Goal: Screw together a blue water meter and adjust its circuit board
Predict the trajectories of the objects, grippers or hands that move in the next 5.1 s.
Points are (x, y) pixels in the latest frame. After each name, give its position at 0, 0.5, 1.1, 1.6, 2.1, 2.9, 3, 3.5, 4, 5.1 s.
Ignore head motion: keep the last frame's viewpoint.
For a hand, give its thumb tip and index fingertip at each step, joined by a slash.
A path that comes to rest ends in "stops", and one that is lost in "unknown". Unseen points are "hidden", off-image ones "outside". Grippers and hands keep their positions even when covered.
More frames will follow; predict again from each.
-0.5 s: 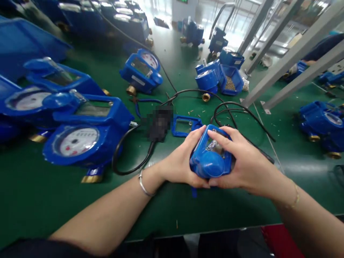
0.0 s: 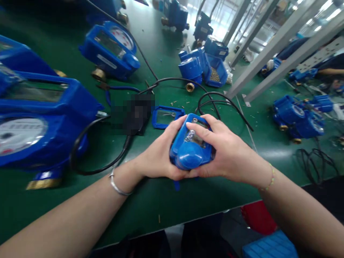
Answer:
blue water meter: (195, 150) (196, 139) (201, 151) (199, 152) (187, 156) (190, 164) (191, 164) (189, 162) (198, 159) (202, 159)
blue meter cover with window: (192, 143) (179, 127) (187, 145) (186, 148) (192, 150) (201, 158) (201, 158) (199, 156) (255, 117) hidden
left hand: (194, 179)/(190, 117) (188, 152)/(181, 114) (189, 177)/(178, 116) (186, 180)/(177, 119) (192, 184)/(177, 122) (190, 198)/(184, 128) (188, 197)/(184, 128) (189, 189)/(183, 126) (188, 190)/(182, 126) (196, 184)/(178, 127)
right hand: (194, 178)/(195, 124) (232, 180)/(230, 182) unknown

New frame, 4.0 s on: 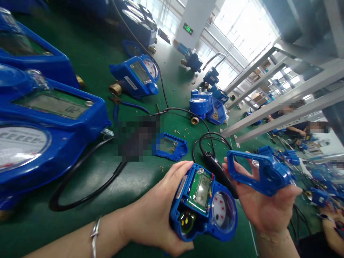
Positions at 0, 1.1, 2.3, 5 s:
blue water meter: (203, 206) (202, 205) (192, 228) hidden
blue meter cover with window: (259, 172) hidden (225, 210) (201, 171)
left hand: (184, 247)/(193, 165) (193, 239)/(190, 165) outside/(170, 196) unknown
right hand: (300, 189)/(259, 161) (209, 236)/(227, 186) (204, 256)/(218, 211) (205, 172)/(205, 160)

